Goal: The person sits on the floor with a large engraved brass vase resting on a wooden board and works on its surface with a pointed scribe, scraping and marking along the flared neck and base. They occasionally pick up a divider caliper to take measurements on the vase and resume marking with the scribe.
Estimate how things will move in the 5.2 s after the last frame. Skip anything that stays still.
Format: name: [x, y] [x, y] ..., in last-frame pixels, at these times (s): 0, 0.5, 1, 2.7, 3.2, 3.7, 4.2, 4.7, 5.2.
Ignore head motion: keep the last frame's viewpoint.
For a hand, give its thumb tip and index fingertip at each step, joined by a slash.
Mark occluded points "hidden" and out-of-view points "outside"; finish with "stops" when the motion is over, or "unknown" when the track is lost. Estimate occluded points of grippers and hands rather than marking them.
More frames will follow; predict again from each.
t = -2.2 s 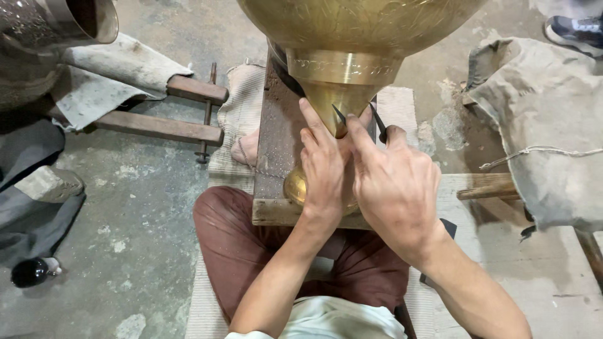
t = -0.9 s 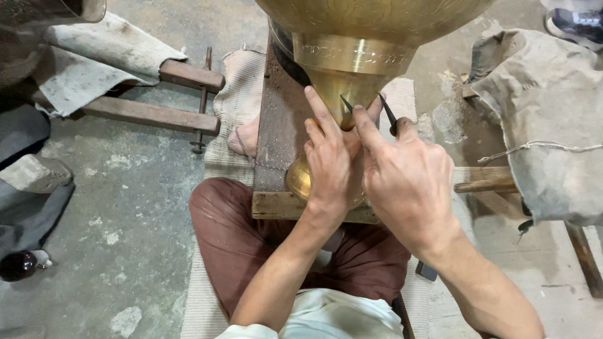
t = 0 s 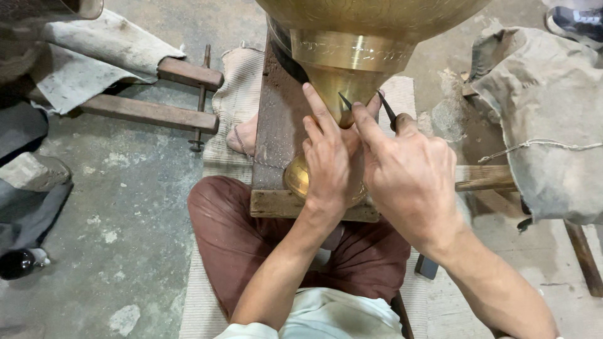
large engraved brass vase: [351, 52] [350, 52] [352, 51] hidden hidden [370, 44] [357, 53] stops
dark steel divider caliper: [376, 118] [376, 117] [398, 117] [418, 124] [428, 130] [420, 128] [411, 122] stops
left hand: [356, 127]/[374, 91] [354, 118]/[370, 86] [364, 145]/[376, 100] unknown
right hand: [369, 142]/[356, 104] [375, 144]/[355, 108] [398, 127]/[386, 99] [427, 129]/[413, 114] [437, 134]/[426, 118] [427, 132]/[418, 117] [420, 125]/[412, 111] [416, 126]/[409, 110] [413, 126]/[407, 110]

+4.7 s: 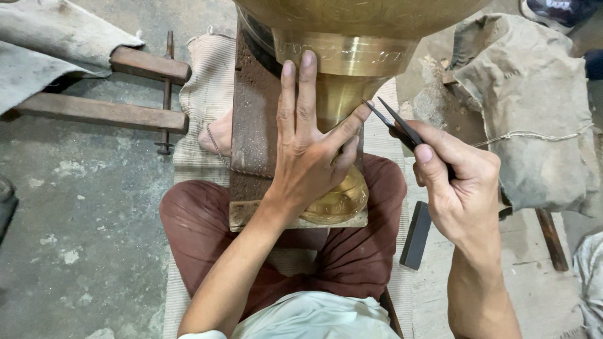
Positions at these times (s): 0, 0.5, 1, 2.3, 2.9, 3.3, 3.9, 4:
large engraved brass vase: [346, 55] [345, 54] [346, 57] [357, 71] [342, 56] [323, 54] [330, 57] [331, 58]
dark steel divider caliper: [408, 135] [407, 135] [409, 132] [414, 129] [349, 136] [315, 131] [306, 126] [306, 126]
left hand: [353, 129]/[371, 104] [353, 134]/[370, 105] [352, 139]/[365, 110] [362, 149]/[376, 111] [340, 143]/[358, 102] [337, 144]/[332, 99] [333, 145]/[318, 106] [332, 144]/[316, 108]
right hand: [417, 142]/[408, 122] [414, 143]/[406, 122] [417, 138]/[411, 118] [420, 144]/[417, 119] [352, 183]/[332, 123] [304, 173]/[299, 117] [288, 161]/[292, 112] [289, 160]/[293, 112]

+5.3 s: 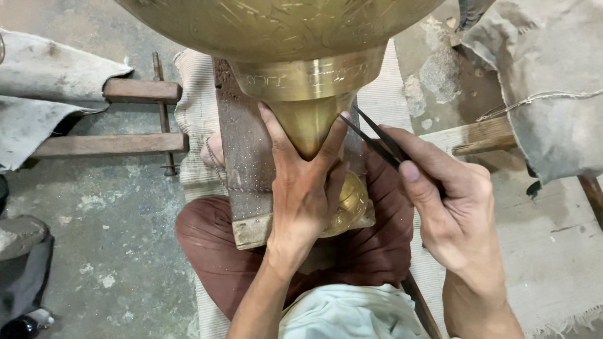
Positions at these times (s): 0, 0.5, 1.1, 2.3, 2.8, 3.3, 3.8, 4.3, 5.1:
large engraved brass vase: [307, 72] [308, 71] [306, 68] [295, 69] [295, 73] [283, 81] [296, 74] [298, 73] [294, 75]
dark steel divider caliper: [392, 153] [385, 149] [334, 164] [275, 162] [273, 164] [275, 163] [280, 161] [272, 162] [281, 164]
left hand: [344, 165]/[341, 121] [344, 164]/[340, 121] [336, 159]/[333, 118] [331, 174]/[291, 125] [337, 178]/[297, 126] [332, 187]/[307, 134] [331, 173]/[304, 125] [332, 172]/[291, 125] [323, 170]/[307, 127]
right hand: [402, 164]/[394, 132] [394, 163]/[387, 130] [336, 202]/[311, 147] [262, 193]/[259, 143] [255, 190]/[257, 142] [249, 193]/[259, 144] [274, 202]/[263, 148] [257, 192]/[256, 144] [278, 202]/[263, 152]

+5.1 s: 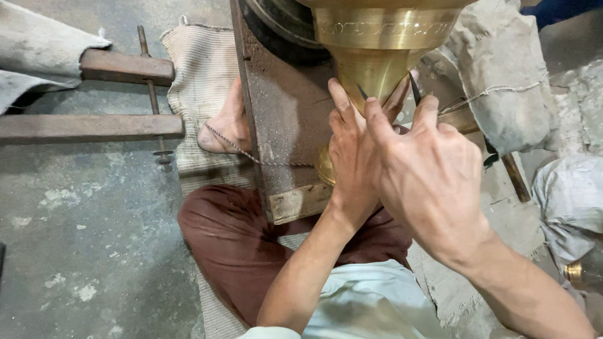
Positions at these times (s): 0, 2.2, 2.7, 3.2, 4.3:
large engraved brass vase: [383, 32] [390, 22] [405, 22] [394, 24] [390, 34]
dark steel divider caliper: [396, 104] hidden hidden outside [470, 127]
left hand: [393, 125]/[394, 79] [382, 116]/[344, 58] [401, 117]/[355, 53] [391, 119]/[351, 58] [440, 174]/[441, 143]

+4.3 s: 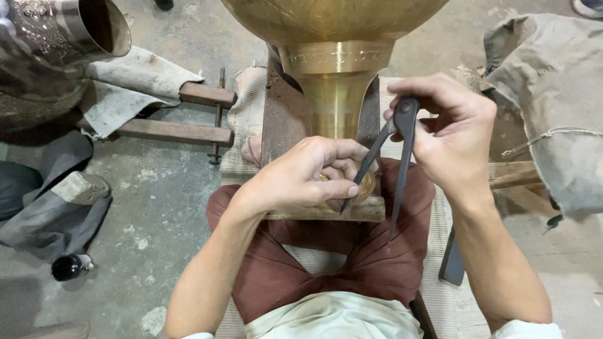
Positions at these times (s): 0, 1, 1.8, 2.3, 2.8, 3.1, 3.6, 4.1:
dark steel divider caliper: [392, 149] [333, 51] [345, 63] [391, 103] [389, 110] [394, 111] stops
left hand: [353, 193]/[372, 164] [327, 79]/[325, 44] [330, 87]/[327, 57] [349, 103]/[363, 86] [353, 101]/[374, 86] [349, 100]/[370, 89] [349, 106]/[369, 92] [350, 107]/[370, 91]
right hand: [399, 105]/[398, 91] [359, 84]/[362, 70] [367, 88]/[370, 79] [387, 104]/[385, 96] [375, 102]/[378, 96] [371, 103]/[377, 98] [371, 105]/[372, 99] [362, 107]/[372, 96]

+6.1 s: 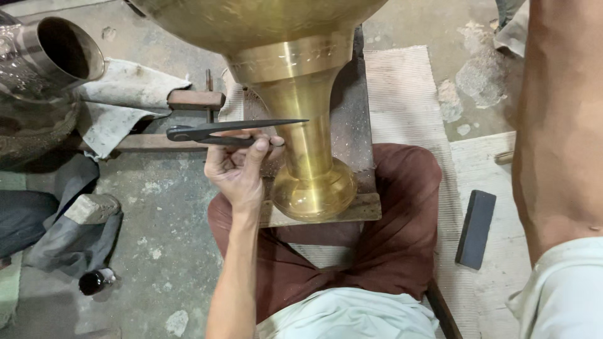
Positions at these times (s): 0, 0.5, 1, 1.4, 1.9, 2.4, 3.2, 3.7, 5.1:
dark steel divider caliper: [228, 132] [205, 122] [282, 80] [286, 73] [298, 68] [374, 89] [373, 95] [377, 98] [369, 101]
left hand: [262, 141]/[248, 132] [237, 130]/[224, 122] [273, 91]/[272, 82] [283, 85]/[272, 72] [287, 84]/[276, 64] [303, 97]/[319, 79] [315, 99]/[333, 75] [318, 101]/[333, 77] [306, 103]/[326, 82]

